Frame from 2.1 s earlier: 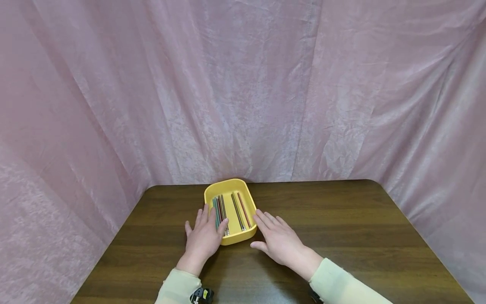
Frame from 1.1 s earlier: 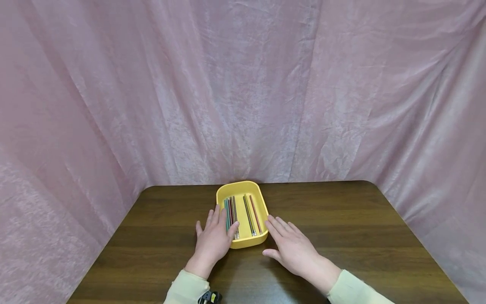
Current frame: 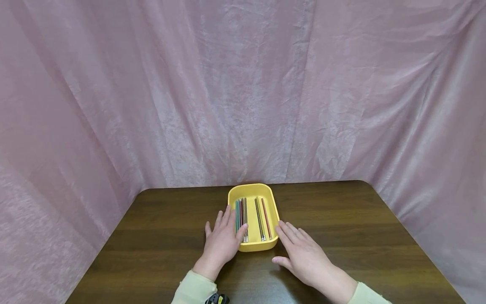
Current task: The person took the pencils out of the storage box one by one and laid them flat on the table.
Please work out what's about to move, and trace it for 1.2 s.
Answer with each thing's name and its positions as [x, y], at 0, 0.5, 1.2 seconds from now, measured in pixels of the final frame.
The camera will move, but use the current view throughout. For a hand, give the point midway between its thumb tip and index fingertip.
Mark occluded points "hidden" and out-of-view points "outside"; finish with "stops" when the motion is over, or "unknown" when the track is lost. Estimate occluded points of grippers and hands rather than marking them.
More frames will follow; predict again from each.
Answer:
right hand: [272, 242] [268, 229] [254, 220]

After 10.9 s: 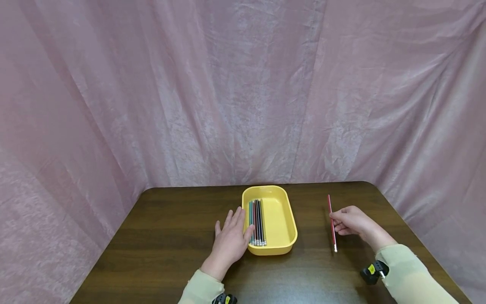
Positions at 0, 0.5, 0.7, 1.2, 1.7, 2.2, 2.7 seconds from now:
red pencil: [333, 223] [338, 228] [339, 230] stops
right hand: [328, 218] [334, 223] [334, 225] [333, 227] [332, 227] [333, 220] [317, 210]

